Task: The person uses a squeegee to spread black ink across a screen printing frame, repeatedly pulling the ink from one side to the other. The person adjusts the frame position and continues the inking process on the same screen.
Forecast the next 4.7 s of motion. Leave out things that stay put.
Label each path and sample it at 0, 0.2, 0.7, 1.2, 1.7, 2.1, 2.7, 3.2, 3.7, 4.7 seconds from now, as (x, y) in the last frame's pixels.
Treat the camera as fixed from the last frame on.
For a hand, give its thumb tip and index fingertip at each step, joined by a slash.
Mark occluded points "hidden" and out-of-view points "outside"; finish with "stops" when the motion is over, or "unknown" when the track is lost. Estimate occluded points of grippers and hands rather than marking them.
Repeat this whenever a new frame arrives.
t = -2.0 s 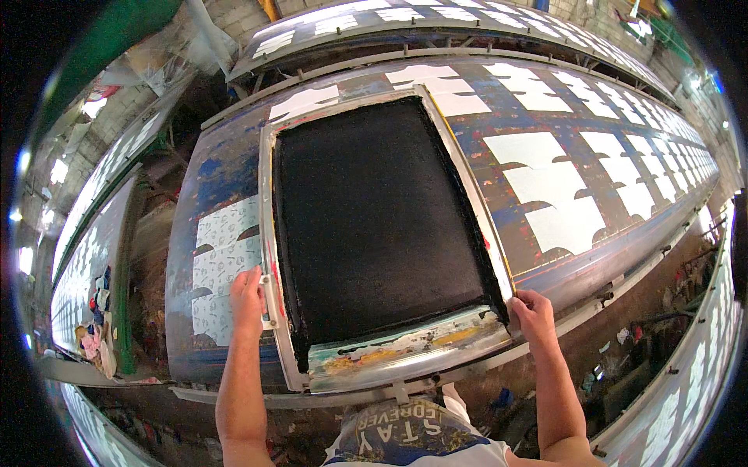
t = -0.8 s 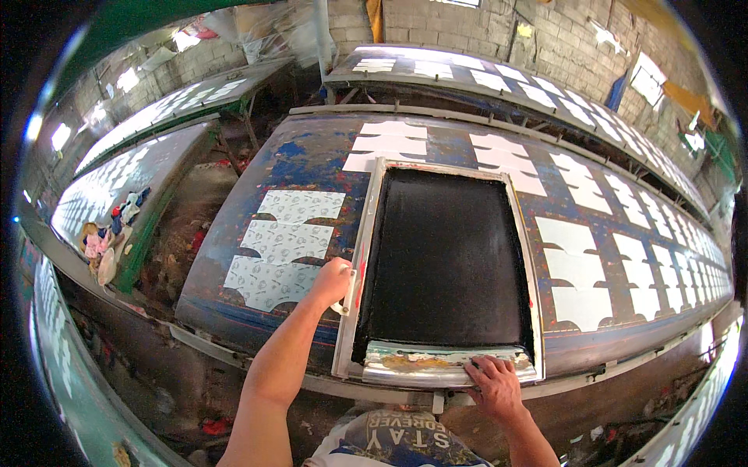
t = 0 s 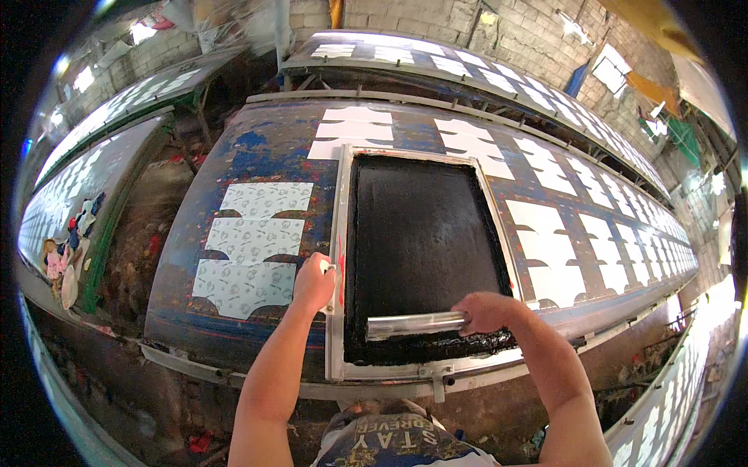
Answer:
metal screen printing frame with black ink: (425, 251) (425, 252) (416, 254) (414, 259) (421, 259) (426, 259) (427, 256) (407, 250) (430, 256) (542, 249)
paint-stained metal squeegee: (451, 321) (443, 265) (420, 167) (420, 174) (435, 260) (447, 342) (442, 355) (438, 357) (440, 360) (558, 334)
left hand: (332, 270)/(326, 262) (329, 275)/(323, 265) (320, 283)/(317, 273) (319, 283)/(315, 274) (321, 274)/(317, 264) (330, 266)/(323, 258) (323, 260)/(315, 255) (299, 259)/(291, 260) (304, 258)/(299, 269) (460, 247)/(456, 260)
right hand: (461, 335)/(457, 324) (452, 279)/(451, 268) (424, 173)/(421, 165) (427, 178)/(421, 173) (444, 260)/(431, 252) (454, 343)/(441, 331) (458, 372)/(438, 350) (519, 339)/(520, 323) (517, 340)/(515, 331) (587, 316)/(582, 313)

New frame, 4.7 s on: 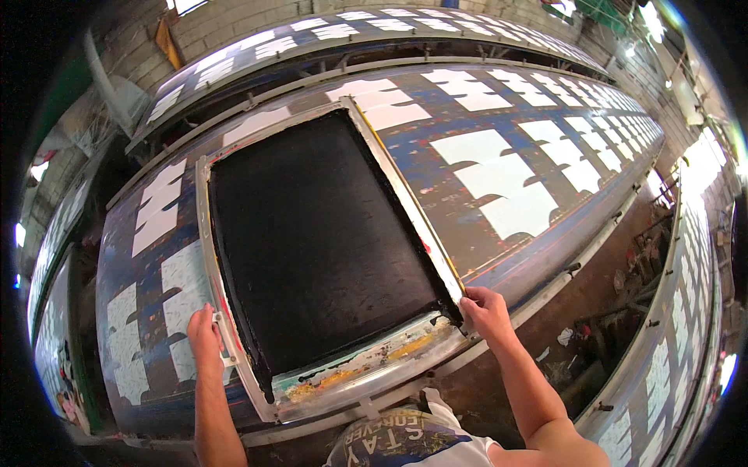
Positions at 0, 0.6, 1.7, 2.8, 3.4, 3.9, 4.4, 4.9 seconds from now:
metal screen printing frame with black ink: (320, 248) (369, 227) (363, 239) (339, 246) (339, 250) (347, 243) (355, 241) (353, 246)
paint-stained metal squeegee: (369, 368) (416, 347) (419, 327) (330, 149) (338, 167) (404, 280) (418, 324) (402, 321)
left hand: (204, 304)/(214, 315) (244, 293)/(252, 305) (275, 284)/(264, 289) (278, 297)/(266, 304) (278, 294)/(267, 307) (274, 283)/(268, 294) (276, 277)/(268, 287) (272, 278)/(256, 292)
right hand: (463, 300)/(462, 293) (496, 282)/(494, 275) (430, 328)/(406, 316) (338, 157)/(329, 145) (347, 172)/(336, 162) (419, 283)/(394, 279) (452, 340)/(418, 327) (495, 299)/(487, 287)

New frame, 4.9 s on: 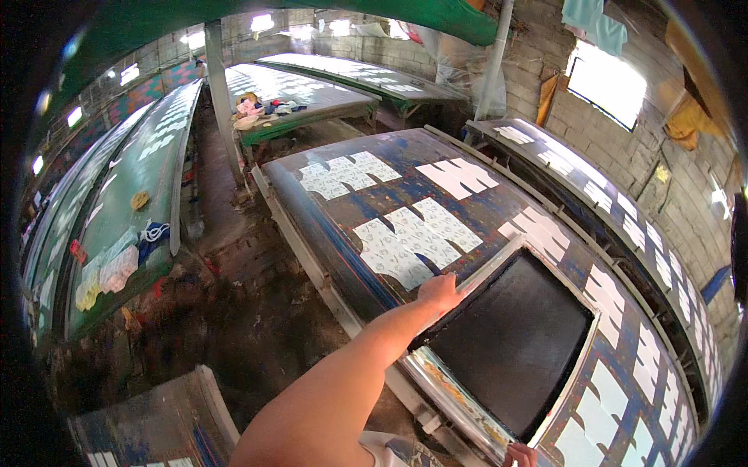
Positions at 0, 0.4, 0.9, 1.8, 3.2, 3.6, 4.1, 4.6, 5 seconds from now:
metal screen printing frame with black ink: (510, 341) (514, 347) (515, 345) (521, 352) (599, 424) (598, 426) (591, 425) (594, 424) (596, 423)
paint-stained metal squeegee: (460, 402) (461, 409) (461, 409) (438, 415) outside outside outside outside outside
left hand: (467, 291)/(449, 283) (463, 294)/(445, 281) (466, 293)/(446, 288) (443, 279)/(436, 282) (554, 380)/(546, 381) (550, 385)/(543, 383) (557, 396)/(543, 389) stops
right hand: (508, 459)/(517, 447) outside (541, 465)/(555, 453) (517, 457)/(520, 454) outside outside outside outside outside

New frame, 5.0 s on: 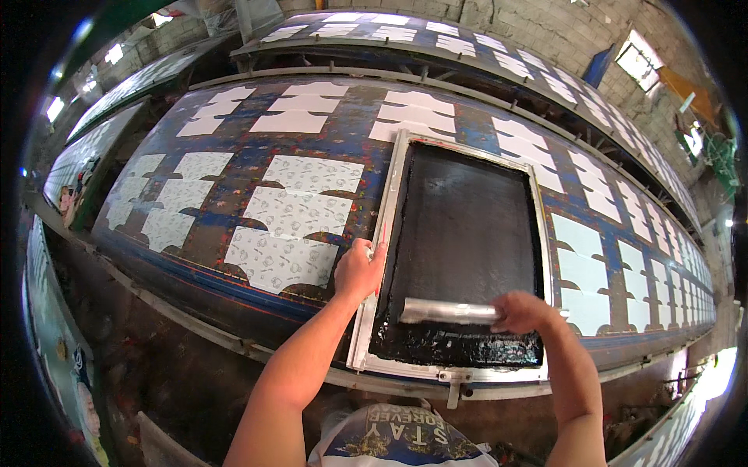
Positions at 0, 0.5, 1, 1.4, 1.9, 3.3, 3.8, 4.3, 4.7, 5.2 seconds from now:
metal screen printing frame with black ink: (465, 251) (459, 250) (453, 252) (461, 253) (468, 257) (482, 263) (477, 263) (511, 258) (564, 263) (585, 271)
paint-stained metal squeegee: (484, 314) (478, 178) (474, 160) (474, 211) (474, 322) (463, 372) (465, 375) (500, 369) (561, 363) (581, 364)
left hand: (383, 246)/(366, 246) (379, 255)/(360, 255) (376, 260)/(359, 257) (374, 254)/(356, 255) (377, 241)/(361, 245) (360, 238)/(339, 247) (351, 239)/(343, 248) (370, 225)/(367, 239) (471, 244)/(466, 254) (535, 268)/(527, 272)
right hand: (494, 328)/(495, 316) (483, 190)/(481, 179) (482, 169)/(476, 161) (484, 214)/(476, 207) (488, 327)/(473, 311) (539, 359)/(547, 344) (537, 358)/(536, 350) (565, 345)/(563, 341) (597, 345)/(595, 341) (614, 349)/(611, 345)

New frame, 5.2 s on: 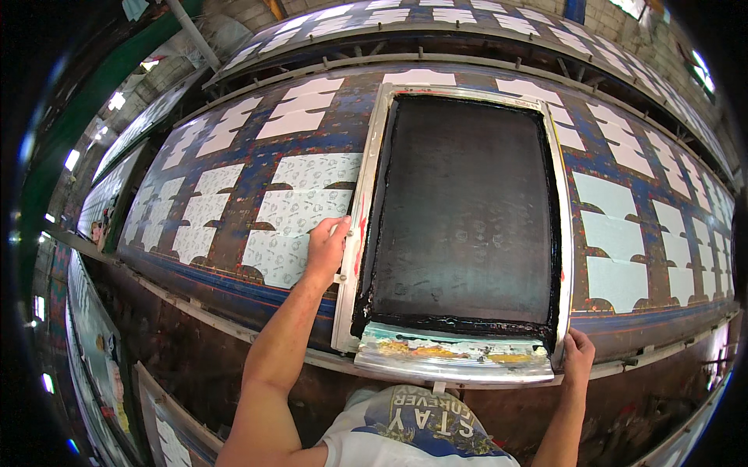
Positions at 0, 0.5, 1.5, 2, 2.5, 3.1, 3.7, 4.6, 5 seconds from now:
metal screen printing frame with black ink: (465, 217) (473, 226) (465, 224) (456, 227) (469, 225) (460, 229) (467, 233) (477, 237) (476, 230)
paint-stained metal squeegee: (453, 354) (466, 356) (480, 341) (474, 326) (486, 232) (476, 126) (478, 162) (477, 336) (474, 335)
left hand: (346, 220)/(351, 227) (356, 225)/(356, 228) (362, 261)/(355, 243) (362, 260)/(358, 245) (349, 265)/(353, 253) (338, 277)/(340, 267) (336, 273)/(340, 264) (351, 250)/(357, 240) (350, 250)/(347, 241)
right hand: (567, 336)/(566, 330) (572, 338)/(571, 328) (500, 352)/(486, 332) (501, 338)/(484, 317) (502, 246)/(494, 230) (485, 137)/(477, 125) (492, 171)/(478, 160) (497, 344)/(481, 322) (494, 345)/(475, 321)

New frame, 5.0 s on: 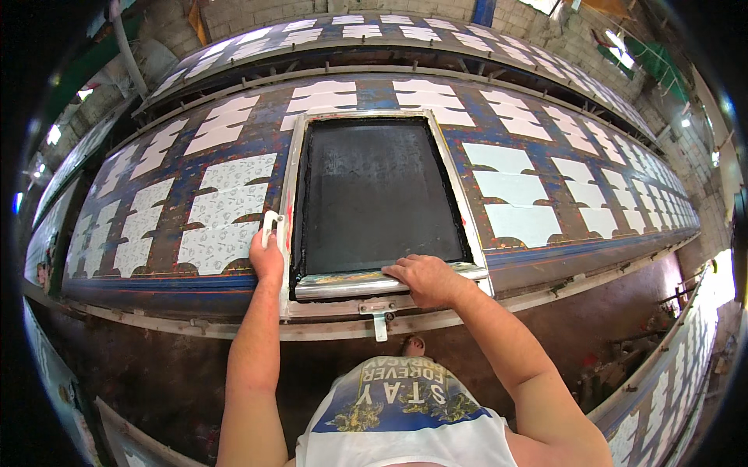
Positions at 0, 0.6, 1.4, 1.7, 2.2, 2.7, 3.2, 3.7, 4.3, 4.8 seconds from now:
metal screen printing frame with black ink: (379, 201) (375, 203) (374, 214) (379, 203) (398, 191) (491, 182) (520, 187) (521, 191) (513, 196) (513, 193)
paint-stained metal squeegee: (390, 281) (390, 269) (391, 308) (394, 304) (411, 293) (523, 270) (558, 269) (554, 272) (553, 264) (548, 240)
left hand: (271, 234)/(268, 228) (266, 236)/(264, 233) (272, 217)/(270, 227) (273, 210)/(274, 221) (269, 199)/(271, 214) (383, 183)/(382, 194) (440, 194)/(438, 203) (438, 202)/(433, 206) (446, 213)/(436, 207) (456, 214)/(444, 208)
right hand: (412, 289)/(389, 270) (402, 280)/(398, 266) (454, 277)/(458, 254) (489, 272)/(485, 276) (500, 262)/(494, 263) (561, 252)/(558, 253) (582, 252)/(579, 253) (584, 261)/(582, 256) (565, 273)/(555, 259) (560, 245)/(549, 236)

